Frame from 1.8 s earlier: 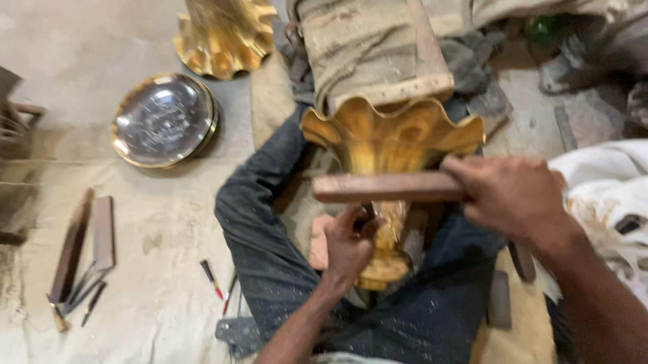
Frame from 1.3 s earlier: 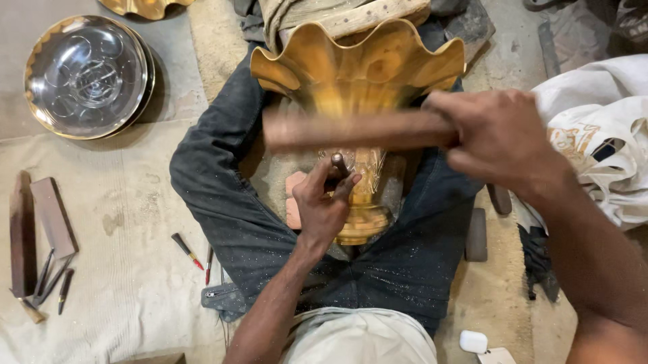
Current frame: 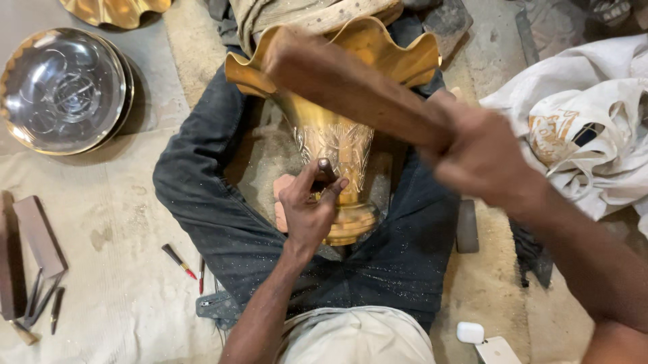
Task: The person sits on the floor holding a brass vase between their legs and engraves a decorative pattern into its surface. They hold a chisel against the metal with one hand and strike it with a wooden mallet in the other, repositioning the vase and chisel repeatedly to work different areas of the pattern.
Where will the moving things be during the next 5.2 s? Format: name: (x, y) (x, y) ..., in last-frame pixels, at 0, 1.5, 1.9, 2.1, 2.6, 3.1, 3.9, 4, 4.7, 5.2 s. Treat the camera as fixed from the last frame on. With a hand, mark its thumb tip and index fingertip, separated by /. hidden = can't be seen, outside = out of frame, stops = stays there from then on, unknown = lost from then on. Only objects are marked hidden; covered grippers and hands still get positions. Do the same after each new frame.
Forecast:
wooden mallet stick: (370, 96) (414, 201) (415, 204) (413, 202) (402, 204) (469, 171) (429, 122) (410, 115) (383, 81) (427, 75)
small steel chisel: (324, 172) (353, 19) (378, 17) (353, 10) (325, 33) (326, 110) (322, 139) (320, 139) (334, 137) (338, 139)
left hand: (342, 180)/(335, 170) (330, 50)/(338, 31) (354, 46)/(362, 34) (341, 39)/(341, 18) (346, 66)/(340, 28) (340, 136)/(335, 104) (330, 159)/(332, 125) (329, 157)/(328, 123) (331, 154)/(335, 126) (328, 156)/(338, 131)
right hand: (426, 147)/(423, 129) (375, 227)/(376, 220) (363, 223)/(369, 214) (364, 231)/(366, 216) (369, 230)/(375, 222) (420, 229)/(440, 192) (426, 182)/(452, 155) (425, 170)/(440, 143) (423, 127)/(427, 108) (420, 128)/(428, 118)

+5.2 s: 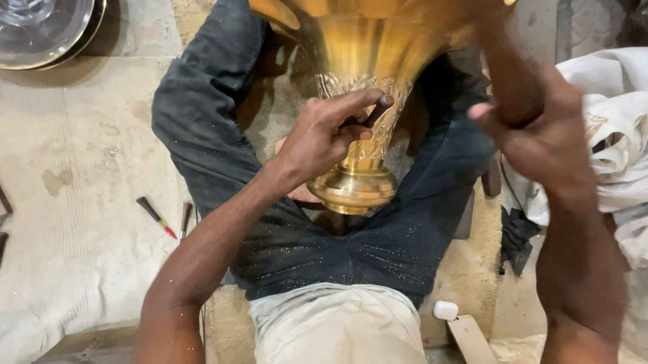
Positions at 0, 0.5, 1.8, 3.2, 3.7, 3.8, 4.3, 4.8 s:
wooden mallet stick: (504, 56) (513, 62) (530, 55) (500, 107) (461, 75) (444, 77) (455, 46) (448, 90)
small steel chisel: (377, 111) (377, 116) (370, 125) (359, 134) (339, 95) (361, 106) (355, 107) (242, 13)
left hand: (359, 128)/(381, 102) (360, 130)/(385, 108) (349, 137)/(379, 117) (346, 143)/(367, 120) (350, 117)/(351, 86) (360, 126)/(372, 92) (354, 119)/(365, 90) (278, 32)/(260, 4)
right hand: (478, 115)/(490, 106) (473, 113)/(484, 111) (476, 117)/(481, 120) (467, 120)/(479, 126) (465, 132)/(486, 120) (468, 125)/(488, 111) (475, 93)/(479, 68) (437, 171)/(454, 152)

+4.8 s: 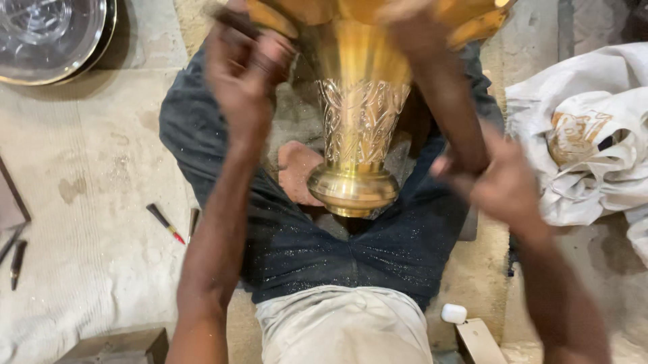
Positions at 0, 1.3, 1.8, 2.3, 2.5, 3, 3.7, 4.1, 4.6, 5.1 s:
engraved brass vase with fluted rim: (364, 83) (377, 88) (372, 91) stops
wooden mallet stick: (446, 91) (438, 197) (471, 142) (430, 104) (462, 62) (439, 56) (412, 66) (420, 69) (414, 77) (401, 116)
small steel chisel: (241, 24) outside (357, 98) (375, 120) (376, 117) (371, 117) (370, 123) (369, 127) (371, 131) (370, 138)
left hand: (276, 41)/(258, 15) outside (366, 122)/(369, 101) (376, 136)/(385, 108) (363, 134)/(385, 107) (368, 134)/(373, 112) (374, 138)/(372, 114) (374, 142)/(371, 116) (375, 145)/(371, 125) (378, 147)/(376, 127)
right hand: (437, 172)/(453, 152) (391, 235)/(395, 220) (426, 196)/(445, 181) (480, 134)/(482, 105) (480, 116)/(495, 95) (489, 118)/(490, 84) (500, 122)/(488, 79) (474, 112)/(468, 77) (487, 129)/(478, 89) (487, 131)/(492, 106)

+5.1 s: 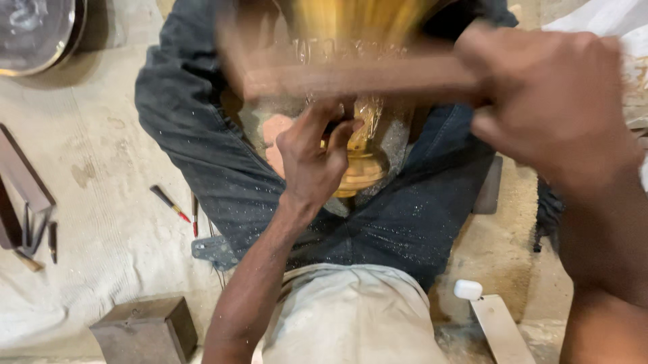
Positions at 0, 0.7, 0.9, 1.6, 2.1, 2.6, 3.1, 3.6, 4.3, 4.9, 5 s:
wooden mallet stick: (380, 79) (472, 59) (395, 41) (478, 49) (442, 56) (559, 15) (567, 30) (576, 20) (433, 66) (428, 61) (548, 73)
small steel chisel: (342, 109) (351, 114) (354, 114) (241, 60) (347, 75) (354, 79) (360, 81) (360, 86) (349, 100) (355, 98) (350, 99)
left hand: (354, 119)/(347, 95) (356, 126)/(352, 107) (358, 125)/(351, 106) (287, 86)/(252, 49) (338, 95)/(349, 57) (346, 98)/(357, 64) (335, 92)/(364, 63) (345, 98)/(370, 69) (343, 102)/(365, 79) (340, 103)/(362, 83) (337, 109)/(358, 88)
right hand: (489, 91)/(493, 57) (464, 99)/(465, 56) (474, 110)/(472, 85) (490, 122)/(512, 99) (489, 109)/(491, 82) (473, 78)/(491, 63) (486, 91)/(505, 69) (492, 90)/(500, 78) (503, 92)/(488, 67) (497, 104)/(494, 83) (484, 103)/(502, 80)

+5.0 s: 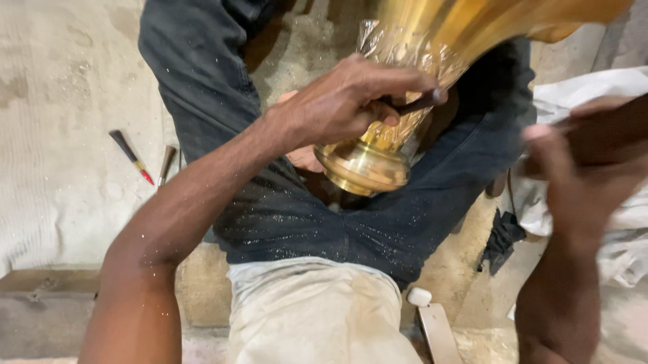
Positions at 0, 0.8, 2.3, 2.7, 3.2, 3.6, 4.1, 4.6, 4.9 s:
wooden mallet stick: (607, 133) (616, 135) (527, 89) (491, 83) (508, 68) (473, 73) (511, 78) (519, 107) (469, 87)
small steel chisel: (419, 103) (407, 106) (459, 71) (450, 79) (463, 76) (453, 78) (452, 77) (450, 79) (448, 87)
left hand: (396, 108)/(438, 96) (383, 113)/(420, 92) (441, 90)/(477, 55) (440, 86)/(476, 53) (446, 91)/(482, 60) (438, 90)/(473, 59) (429, 92)/(462, 70) (427, 90)/(463, 70) (427, 95)/(468, 71)
right hand: (539, 142)/(565, 128) (523, 153)/(547, 144) (500, 145)/(542, 135) (536, 123)/(551, 103) (540, 124)/(559, 104) (504, 129)/(524, 107) (516, 132)/(537, 113) (503, 136)/(531, 112) (495, 147)/(508, 136)

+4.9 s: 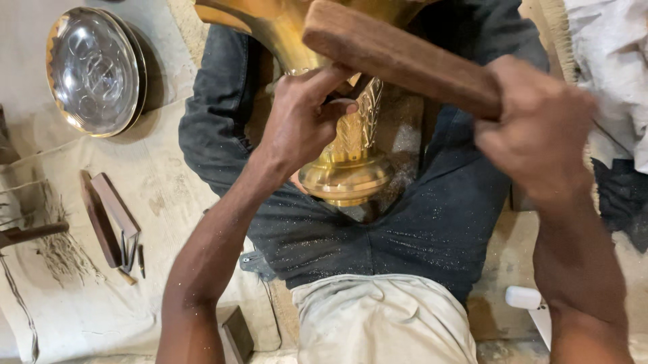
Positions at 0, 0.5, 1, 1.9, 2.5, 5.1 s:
wooden mallet stick: (413, 63) (422, 75) (441, 84) (577, 128) (495, 125) (423, 193)
small steel chisel: (359, 85) (362, 94) (364, 94) (369, 99) (363, 105) hidden
left hand: (350, 100)/(364, 64) (349, 104)/(369, 75) (345, 107)/(375, 77) (346, 109)/(375, 82) (342, 112)/(373, 87) unknown
right hand: (482, 104)/(489, 87) (458, 129)/(481, 104) (456, 151)/(490, 127) (470, 178)/(493, 175) (469, 201)/(502, 190) (379, 246)/(380, 219)

